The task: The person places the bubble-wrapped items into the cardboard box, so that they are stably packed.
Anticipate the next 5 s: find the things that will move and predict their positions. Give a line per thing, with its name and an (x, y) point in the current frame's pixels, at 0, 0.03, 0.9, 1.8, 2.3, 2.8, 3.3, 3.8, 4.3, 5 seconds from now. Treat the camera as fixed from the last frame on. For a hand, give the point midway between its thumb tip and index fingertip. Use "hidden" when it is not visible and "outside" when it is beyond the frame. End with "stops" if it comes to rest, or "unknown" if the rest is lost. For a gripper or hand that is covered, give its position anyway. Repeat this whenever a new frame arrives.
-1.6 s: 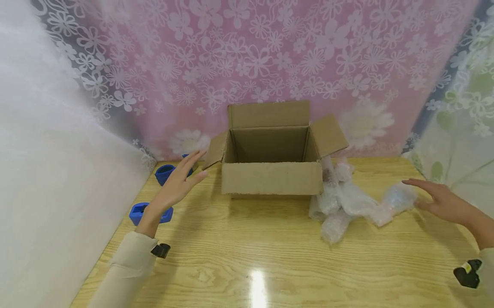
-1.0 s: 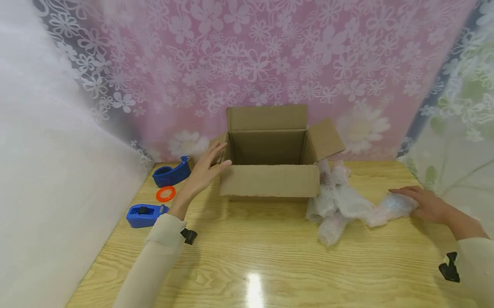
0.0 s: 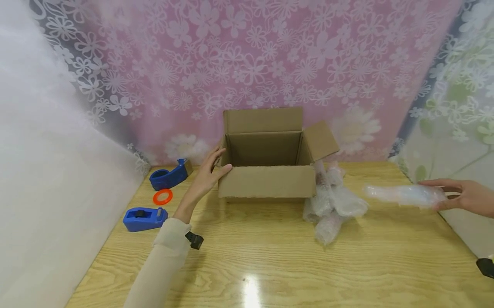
bubble-wrapped pale blue and pink item: (405, 196) (406, 192) (357, 133) (282, 145) (265, 156) hidden hidden hidden hidden hidden
right hand: (424, 193) (425, 190) (386, 132) (301, 143) (282, 152) (283, 152) (292, 143) (323, 139) (358, 154) (356, 196)

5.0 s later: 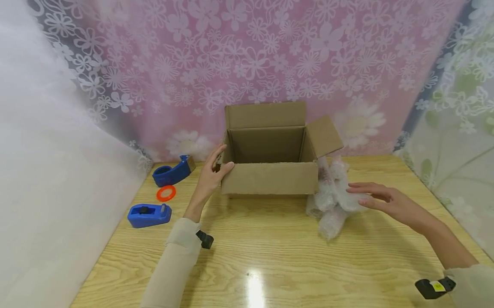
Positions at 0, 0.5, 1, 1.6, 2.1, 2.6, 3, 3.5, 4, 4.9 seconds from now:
long white bubble-wrapped item: (349, 196) (362, 196) (368, 196) (374, 196) (391, 193) (417, 173) (420, 148) (383, 128) (330, 128) (282, 143)
right hand: (360, 193) (376, 197) (380, 201) (384, 195) (404, 191) (436, 172) (440, 146) (405, 128) (352, 125) (298, 138)

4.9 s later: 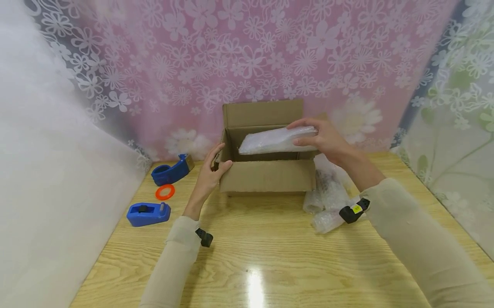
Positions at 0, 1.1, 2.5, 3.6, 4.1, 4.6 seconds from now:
bubble-wrapped roll with pink and blue pattern: (337, 217) (337, 217) (337, 217) (337, 217) (347, 209) (347, 214)
right hand: (295, 135) (287, 139) (348, 126) (368, 187) (359, 205) (362, 211)

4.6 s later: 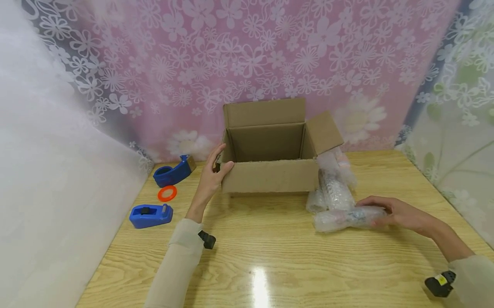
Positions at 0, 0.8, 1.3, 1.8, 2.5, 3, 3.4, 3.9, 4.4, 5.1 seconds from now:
bubble-wrapped roll with pink and blue pattern: (351, 218) (363, 229) (368, 214) (364, 187) (335, 147) (302, 137) (287, 141) (276, 144) (268, 151) (282, 160)
right hand: (367, 211) (382, 219) (389, 204) (388, 179) (361, 141) (327, 133) (308, 136) (295, 139) (286, 147) (283, 147)

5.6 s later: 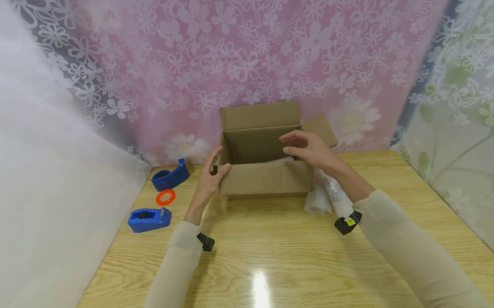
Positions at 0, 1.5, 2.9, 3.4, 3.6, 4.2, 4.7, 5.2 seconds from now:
flat silvery bubble-wrapped item: (336, 190) (336, 190) (336, 190) (336, 192) (336, 192) (342, 185) (350, 175) (364, 163)
right hand: (287, 144) (349, 135) (349, 185) (349, 196) (347, 197) (349, 188) (363, 177) (377, 166)

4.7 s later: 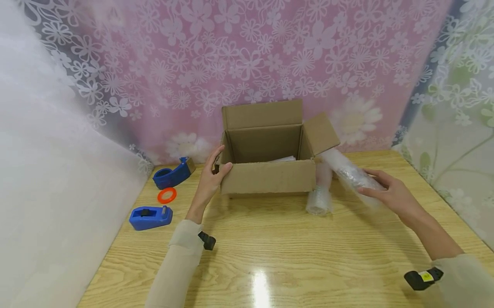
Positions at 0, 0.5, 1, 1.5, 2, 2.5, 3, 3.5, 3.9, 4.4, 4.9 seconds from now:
flat silvery bubble-wrapped item: (353, 175) (368, 163) (374, 139) (348, 120) (317, 122) (289, 134) (270, 143) (267, 151) (265, 153) (269, 152) (271, 155)
right hand: (365, 178) (379, 167) (390, 144) (366, 127) (335, 124) (306, 133) (288, 143) (283, 148) (279, 149) (283, 148) (300, 138)

